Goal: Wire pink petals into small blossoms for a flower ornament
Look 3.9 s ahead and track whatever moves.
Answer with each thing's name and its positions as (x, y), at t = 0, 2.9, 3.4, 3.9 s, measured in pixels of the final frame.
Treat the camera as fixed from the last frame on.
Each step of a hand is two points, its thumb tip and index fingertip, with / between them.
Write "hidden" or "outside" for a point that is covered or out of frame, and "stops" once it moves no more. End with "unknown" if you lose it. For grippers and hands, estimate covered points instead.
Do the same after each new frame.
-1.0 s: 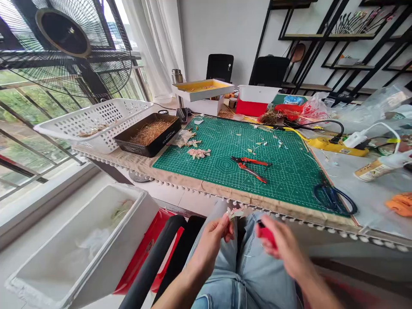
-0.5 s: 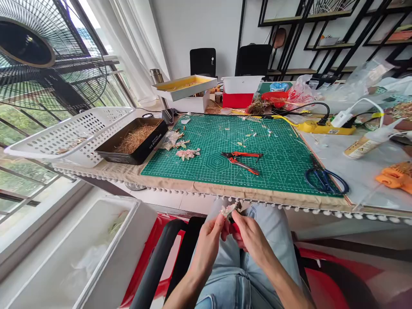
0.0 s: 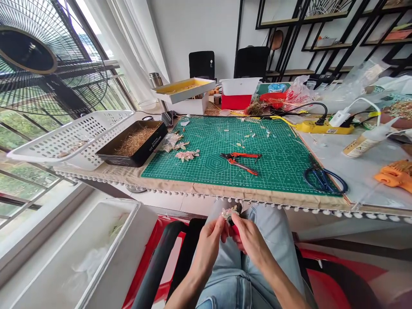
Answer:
pink petal flower ornament: (230, 212) (211, 178) (220, 178) (217, 176)
red long lighter: (236, 227) (304, 160) stops
left hand: (224, 213)/(224, 237) (205, 174)/(209, 197) (217, 182)/(217, 200) (219, 186)/(219, 195)
right hand: (230, 213)/(235, 234) (221, 203)/(216, 179) (231, 183)/(228, 172) (216, 169)/(212, 169)

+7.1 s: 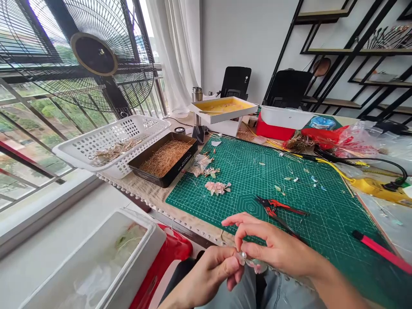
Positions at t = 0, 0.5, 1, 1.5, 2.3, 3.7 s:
pink petal flower ornament: (250, 260) (245, 232) (247, 231) (246, 230) (239, 226) (238, 231)
left hand: (240, 257)/(239, 287) (241, 243)/(242, 266) (242, 242)/(245, 264) (240, 240)/(241, 260) (235, 233)/(236, 258) (229, 235)/(226, 255)
right hand: (241, 248)/(240, 259) (268, 216)/(253, 208) (258, 237)/(264, 260) (257, 220)/(253, 223) (254, 210)/(248, 214) (248, 210)/(239, 219)

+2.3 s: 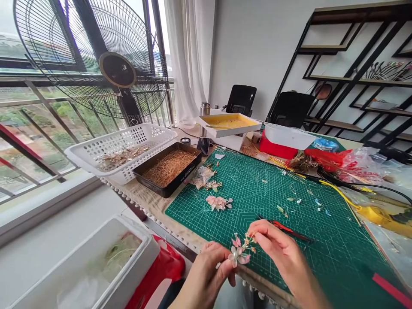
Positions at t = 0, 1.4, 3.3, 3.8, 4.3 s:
left hand: (236, 257)/(235, 285) (229, 258)/(224, 281) unknown
right hand: (256, 232)/(249, 235) (250, 232)/(240, 240) unknown

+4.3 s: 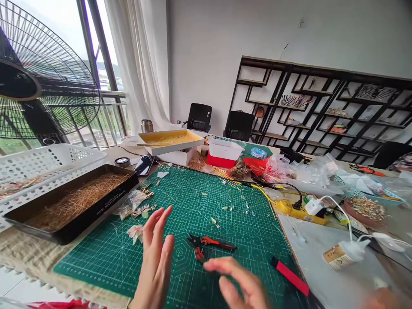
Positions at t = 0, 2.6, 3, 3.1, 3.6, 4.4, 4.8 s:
red-handled pliers: (207, 247) (207, 247) (207, 247) (207, 247) (210, 242) (255, 240) (255, 240)
pink petal cluster: (136, 233) (136, 233) (136, 233) (136, 233) (149, 232) (127, 217) (130, 227)

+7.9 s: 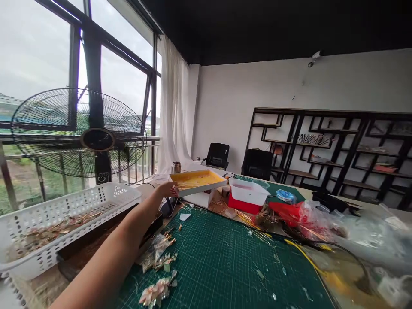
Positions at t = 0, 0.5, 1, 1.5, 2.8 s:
white tray with yellow lining: (198, 181) (200, 202) (204, 232) (220, 242) (222, 244)

